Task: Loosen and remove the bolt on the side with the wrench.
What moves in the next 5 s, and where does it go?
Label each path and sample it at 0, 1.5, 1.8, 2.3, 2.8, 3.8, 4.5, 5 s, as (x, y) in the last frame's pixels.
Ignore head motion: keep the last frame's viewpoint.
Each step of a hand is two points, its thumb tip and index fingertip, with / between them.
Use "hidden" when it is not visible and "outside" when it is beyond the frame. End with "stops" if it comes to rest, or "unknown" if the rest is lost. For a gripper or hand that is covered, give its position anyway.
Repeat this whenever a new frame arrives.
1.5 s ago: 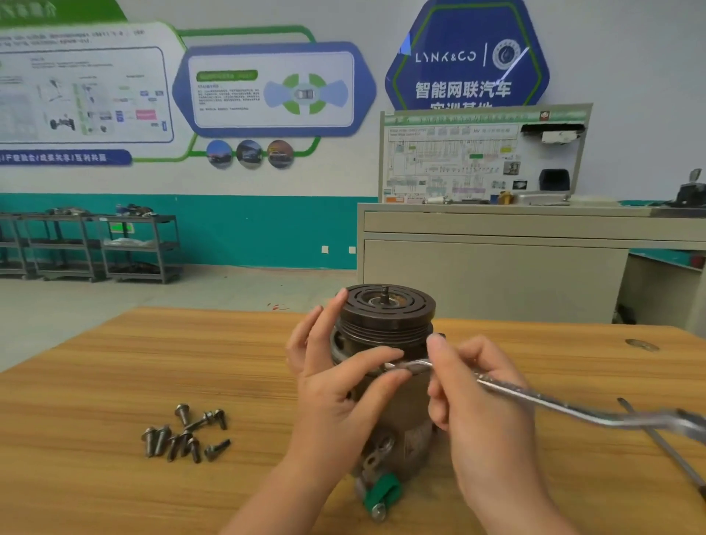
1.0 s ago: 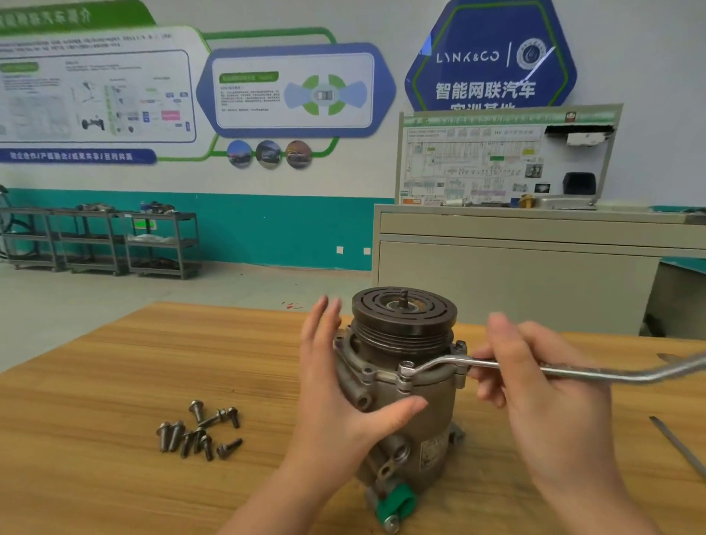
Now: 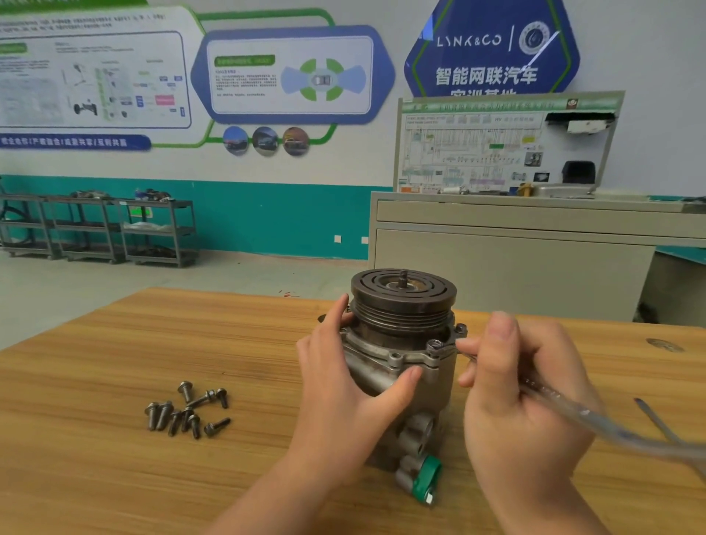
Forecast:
silver offset ring wrench: (546, 395) (552, 302) (571, 312) (548, 360) (526, 435) (539, 420) (577, 333) (552, 414)
left hand: (429, 389)/(361, 295) (421, 388)/(364, 298) (421, 387)/(364, 297) (423, 386)/(364, 297) (419, 384)/(363, 300) (417, 381)/(337, 292) stops
right hand: (505, 323)/(473, 342) (555, 283)/(533, 291) (552, 284)/(543, 294) (497, 325)/(468, 323) (479, 363)/(453, 354) (485, 354)/(455, 348) (576, 293)/(554, 313) (495, 347)/(457, 352)

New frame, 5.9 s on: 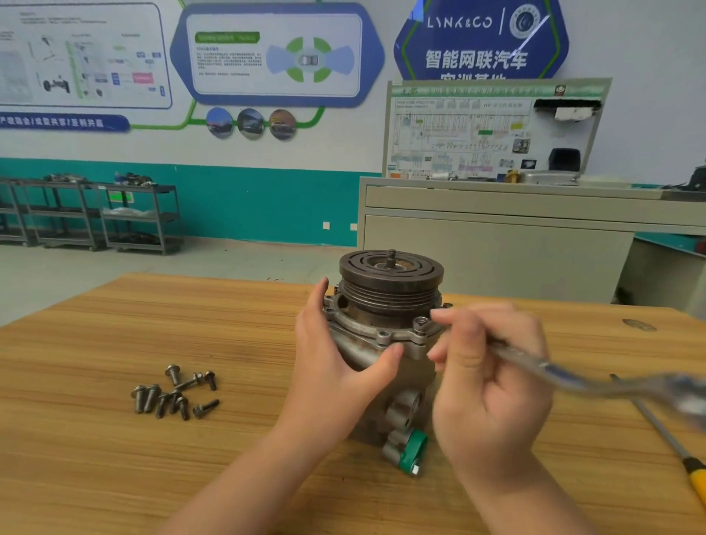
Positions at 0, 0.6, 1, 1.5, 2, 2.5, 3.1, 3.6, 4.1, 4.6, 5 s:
silver offset ring wrench: (535, 367) (558, 293) (530, 363) (529, 308) (539, 351) (522, 307) (538, 346) (548, 331) (565, 315) (549, 353) (556, 318)
right hand: (474, 317)/(445, 317) (572, 271)/(540, 283) (473, 314)/(448, 313) (546, 290)/(511, 301) (491, 307)/(460, 305) (523, 290)/(507, 297) (493, 303)/(461, 308) (539, 303)/(505, 310) (553, 273)/(531, 288) (518, 311)/(500, 306) (539, 289)/(504, 304)

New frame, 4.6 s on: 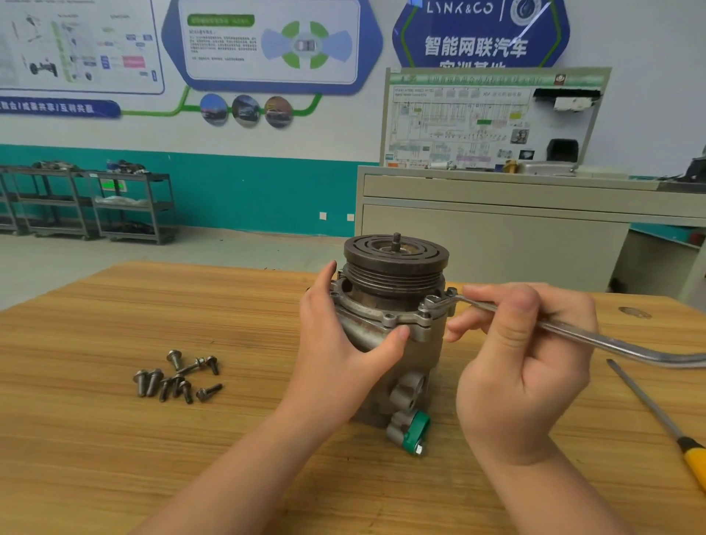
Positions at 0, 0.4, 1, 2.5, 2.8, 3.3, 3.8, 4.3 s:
silver offset ring wrench: (563, 329) (562, 299) (498, 297) (534, 306) (577, 300) (526, 330) (485, 283) (538, 268)
metal compressor with pulley: (392, 338) (391, 337) (388, 340) (386, 338) (385, 339) (372, 328) (364, 325) (373, 334)
short steel bolt: (425, 309) (428, 308) (394, 306) (258, 367) (258, 367) hidden hidden hidden
short steel bolt: (452, 291) (452, 291) (452, 291) (452, 291) (457, 284) (434, 284) (396, 301) (413, 311)
left hand: (407, 336)/(335, 255) (412, 338)/(341, 254) (409, 321)/(391, 308) (387, 272)/(311, 242) (433, 328)/(336, 267) (376, 323)/(355, 267) (355, 327)/(346, 261) (368, 334)/(348, 259)
right hand: (531, 288)/(515, 282) (545, 271)/(511, 286) (492, 270)/(477, 283) (522, 286)/(519, 280) (533, 276)/(561, 256) (472, 285)/(470, 279) (469, 268)/(468, 263) (535, 246)/(522, 256)

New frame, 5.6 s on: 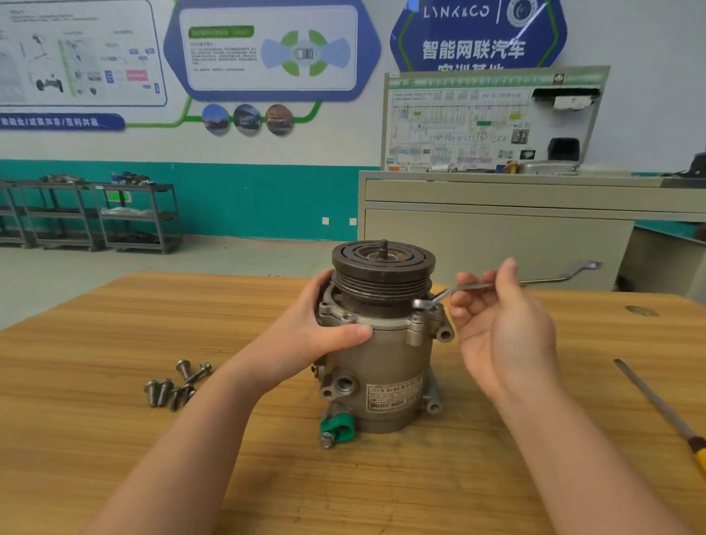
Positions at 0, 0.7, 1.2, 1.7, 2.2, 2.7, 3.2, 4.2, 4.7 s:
silver offset ring wrench: (507, 285) (520, 362) (557, 271) (456, 369) (557, 289) (511, 373) (578, 280) (581, 279) (471, 362)
right hand: (509, 260)/(487, 273) (470, 302)/(433, 312) (550, 235)/(532, 252) (420, 315)/(414, 316) (536, 259)/(541, 268) (444, 311)/(425, 316) (567, 246)/(551, 265) (533, 253)/(524, 270) (426, 310)/(422, 311)

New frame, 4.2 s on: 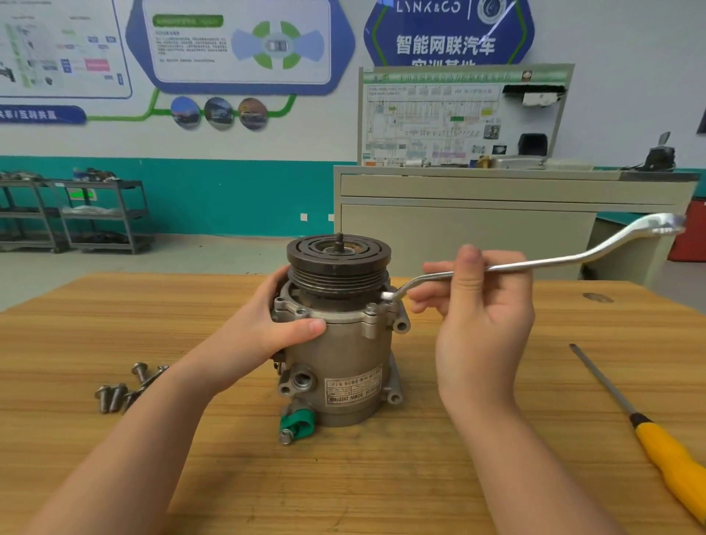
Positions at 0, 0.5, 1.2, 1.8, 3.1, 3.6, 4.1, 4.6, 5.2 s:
silver offset ring wrench: (518, 266) (411, 350) (438, 280) (484, 269) (472, 292) (453, 282) (464, 324) (478, 271) (450, 315)
right hand: (475, 242)/(466, 259) (365, 300)/(367, 302) (438, 261)/(430, 266) (469, 251)/(459, 260) (432, 263)/(422, 276) (461, 263)/(447, 269) (410, 291)/(395, 298) (483, 250)/(468, 255) (380, 277)/(377, 287)

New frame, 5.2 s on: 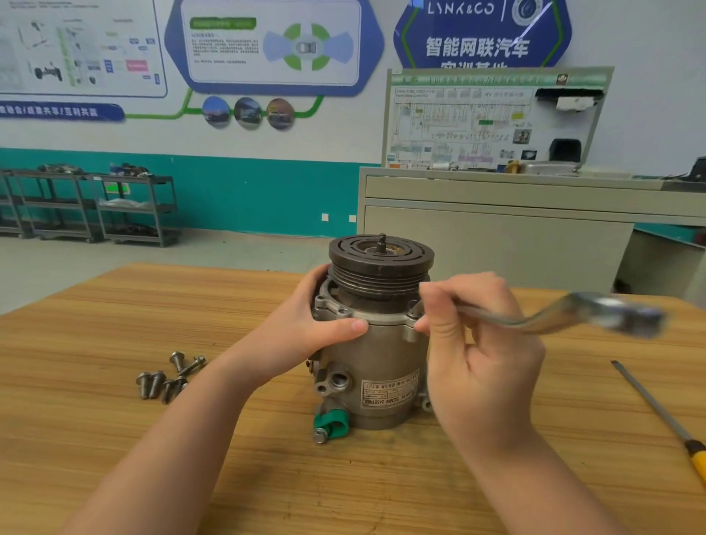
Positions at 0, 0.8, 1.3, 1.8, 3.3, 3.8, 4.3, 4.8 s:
silver offset ring wrench: (513, 322) (513, 277) (545, 305) (560, 306) (537, 295) (519, 296) (538, 325) (502, 283)
left hand: (372, 330)/(353, 263) (369, 328)/(351, 260) (372, 327)/(352, 259) (373, 327)/(351, 260) (372, 328)/(340, 250) stops
right hand: (439, 279)/(431, 290) (508, 258)/(494, 263) (476, 275)/(450, 286) (514, 269)/(514, 273) (502, 266)/(509, 279) (514, 273)/(493, 279) (464, 286)/(454, 293) (507, 264)/(494, 269)

